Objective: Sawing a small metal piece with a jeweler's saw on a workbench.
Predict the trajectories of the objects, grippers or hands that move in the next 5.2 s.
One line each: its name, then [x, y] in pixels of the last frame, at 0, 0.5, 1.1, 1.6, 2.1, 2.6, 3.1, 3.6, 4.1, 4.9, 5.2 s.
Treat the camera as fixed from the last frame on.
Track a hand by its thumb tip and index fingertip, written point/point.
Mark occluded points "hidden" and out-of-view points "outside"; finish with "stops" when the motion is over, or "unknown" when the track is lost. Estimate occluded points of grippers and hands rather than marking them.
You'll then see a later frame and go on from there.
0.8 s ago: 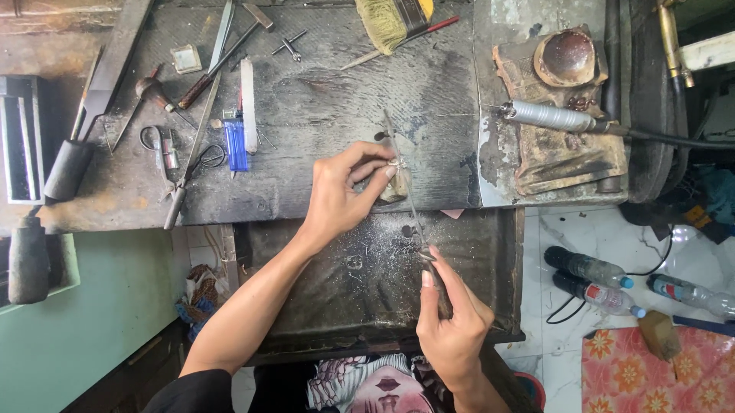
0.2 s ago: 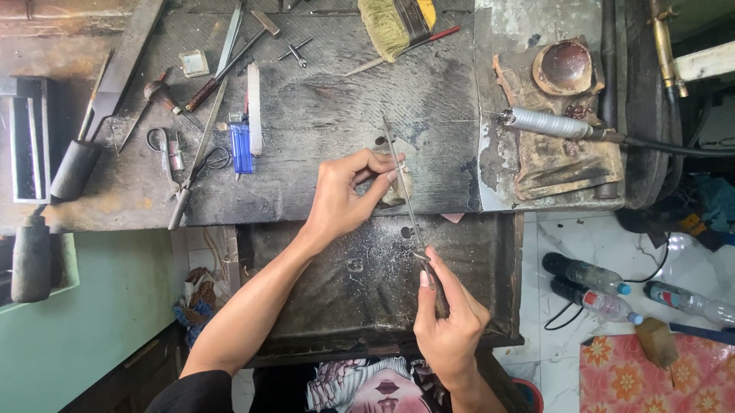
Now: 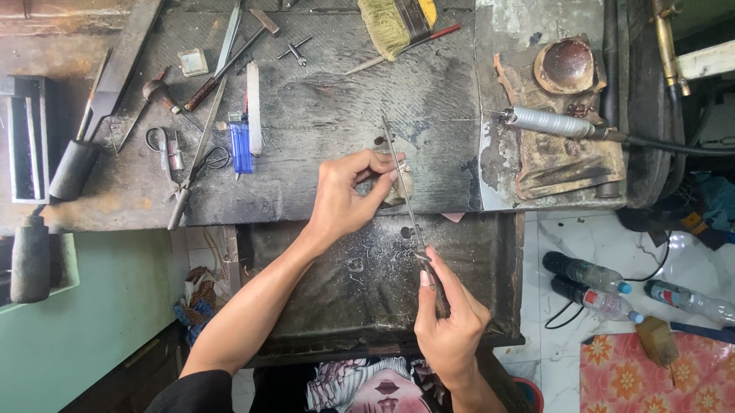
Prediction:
jeweler's saw: [409, 206] [407, 207] [389, 186] [397, 202] [396, 186] [408, 214] [416, 212] [412, 207] [410, 204] [412, 208] [407, 191]
right hand: [425, 281]/[432, 255] [425, 280]/[431, 253] [419, 249]/[421, 225] [427, 266]/[431, 242] [427, 256]/[428, 227] [434, 285]/[442, 259] [431, 281]/[440, 255] [430, 277]/[438, 251] [430, 273]/[437, 249] [432, 281]/[439, 255] [423, 261]/[431, 236]

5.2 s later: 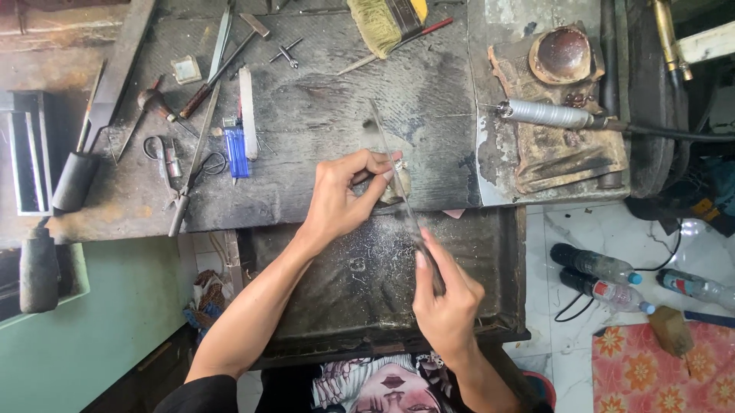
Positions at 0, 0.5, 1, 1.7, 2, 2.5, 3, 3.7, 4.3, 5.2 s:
jeweler's saw: [402, 190] [410, 211] [408, 207] [405, 202] [403, 203] [395, 201] [383, 194] [394, 196] [399, 200] [454, 187]
left hand: [386, 176]/[377, 184] [385, 175]/[376, 183] [386, 175]/[378, 183] [387, 176]/[383, 176] [386, 176]/[378, 181] [381, 179]/[375, 184] [387, 178]/[390, 167] [385, 176]/[376, 187] [381, 178]/[369, 187] [387, 172]/[392, 154]
right hand: [420, 260]/[427, 235] [420, 260]/[426, 235] [428, 279]/[435, 253] [426, 272]/[432, 248] [426, 274]/[432, 248] [425, 269]/[430, 246] [423, 255]/[423, 234] [420, 260]/[428, 234] [427, 268]/[431, 242] [442, 266]/[449, 244]

